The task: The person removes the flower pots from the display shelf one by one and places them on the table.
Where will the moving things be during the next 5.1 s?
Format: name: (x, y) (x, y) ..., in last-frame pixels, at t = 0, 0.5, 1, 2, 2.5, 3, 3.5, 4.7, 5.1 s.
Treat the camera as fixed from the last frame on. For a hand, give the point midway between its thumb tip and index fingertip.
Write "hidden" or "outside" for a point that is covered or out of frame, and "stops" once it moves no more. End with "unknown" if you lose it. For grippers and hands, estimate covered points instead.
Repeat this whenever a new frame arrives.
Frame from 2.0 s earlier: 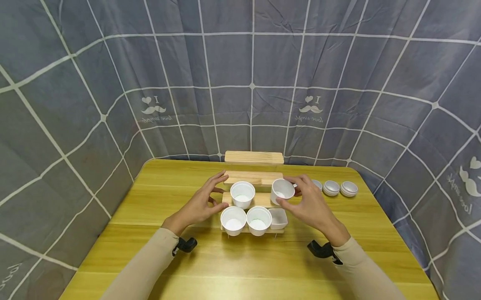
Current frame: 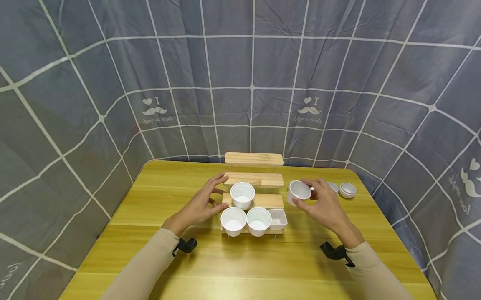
right hand: (295, 191) (299, 192) (301, 193) (301, 197) (298, 199) (298, 201) (298, 202) (299, 200) (300, 197)

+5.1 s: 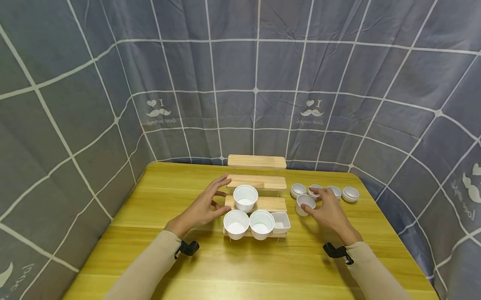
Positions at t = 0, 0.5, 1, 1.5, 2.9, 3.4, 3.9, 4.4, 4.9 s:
right hand: (303, 198) (303, 196) (301, 193) (299, 192) (288, 188) (281, 188) (273, 188) (266, 188) (260, 189)

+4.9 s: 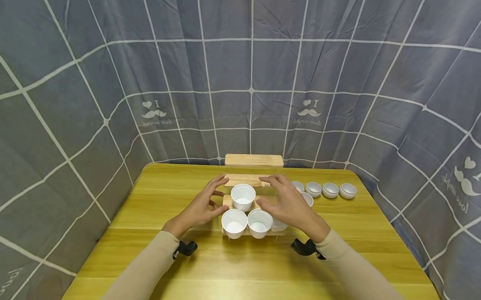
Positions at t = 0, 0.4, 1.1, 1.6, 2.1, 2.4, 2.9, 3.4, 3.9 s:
right hand: (256, 190) (250, 191) (239, 195) (238, 196) (239, 195) (239, 195) (239, 193) (240, 191) (243, 189)

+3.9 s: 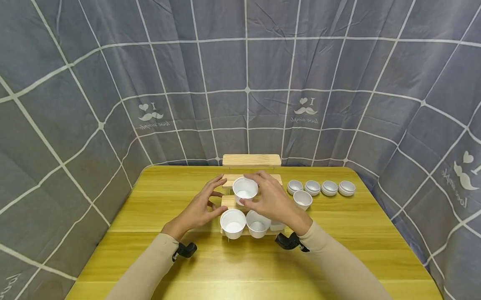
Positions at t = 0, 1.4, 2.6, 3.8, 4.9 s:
larger white round flower pot: (245, 190) (264, 187) (279, 185) (298, 183) (312, 190)
right hand: (240, 189) (259, 185) (274, 183) (293, 181) (307, 186)

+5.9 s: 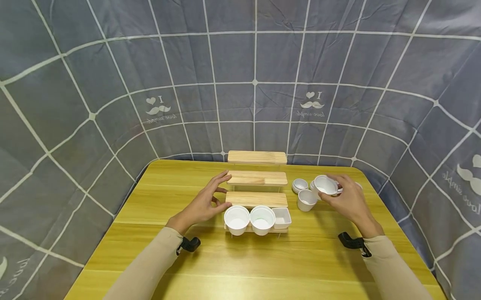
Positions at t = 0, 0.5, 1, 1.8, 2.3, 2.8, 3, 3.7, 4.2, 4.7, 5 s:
larger white round flower pot: (325, 187) (328, 190) (329, 190) (329, 194) stops
right hand: (321, 185) (325, 186) (326, 187) (325, 191) stops

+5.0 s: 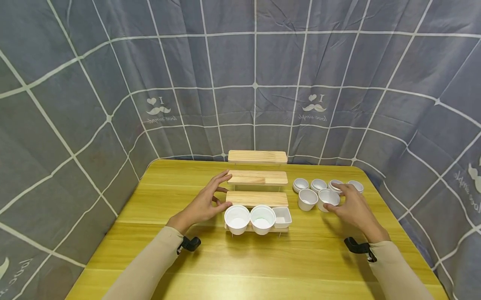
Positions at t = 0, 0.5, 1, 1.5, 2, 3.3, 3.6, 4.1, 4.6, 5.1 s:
right hand: (326, 195) (323, 194) (315, 195) (307, 198) (298, 204) (278, 216) stops

